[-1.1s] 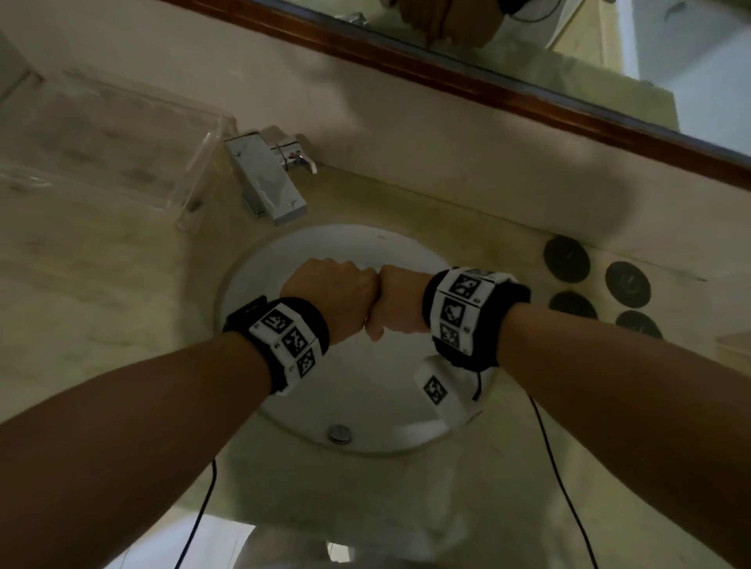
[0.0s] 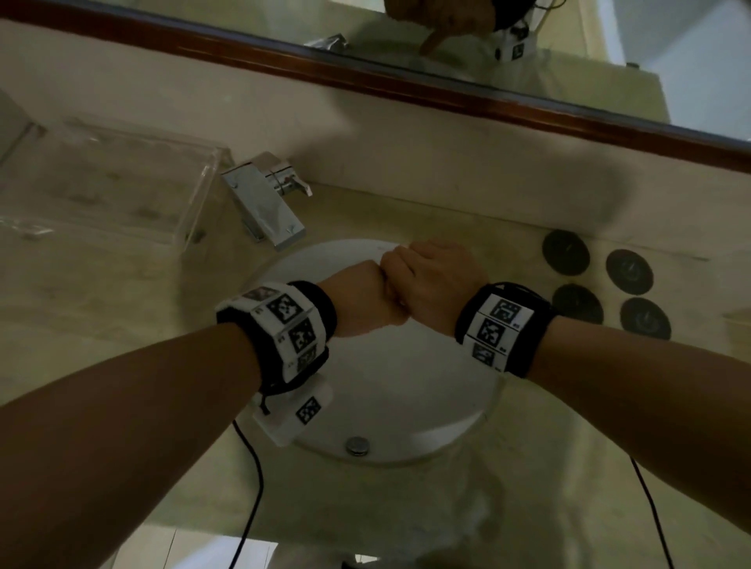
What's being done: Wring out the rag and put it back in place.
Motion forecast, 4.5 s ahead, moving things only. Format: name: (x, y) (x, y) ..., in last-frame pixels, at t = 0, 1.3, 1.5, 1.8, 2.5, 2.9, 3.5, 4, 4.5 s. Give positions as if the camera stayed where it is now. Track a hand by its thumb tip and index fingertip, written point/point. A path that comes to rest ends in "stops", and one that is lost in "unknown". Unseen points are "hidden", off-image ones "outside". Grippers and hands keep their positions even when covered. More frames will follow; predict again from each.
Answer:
small pink rag: (393, 293) (367, 325) (378, 303) (378, 277) (278, 218) (101, 190) (23, 71) (81, 127) (126, 199)
left hand: (400, 312)/(383, 315) (364, 312)/(369, 271) (373, 313)/(350, 293) (386, 294)/(349, 296) (246, 210)/(249, 183) (92, 159)/(81, 153) (35, 132)/(45, 128) (58, 121)/(28, 112) (115, 198)/(116, 165)
right hand: (394, 270)/(398, 276) (356, 362)/(383, 348) (367, 315)/(374, 310) (394, 305)/(406, 266) (281, 229)/(298, 212) (132, 200)/(133, 155) (5, 20)/outside (108, 120)/(106, 105) (131, 196)/(150, 171)

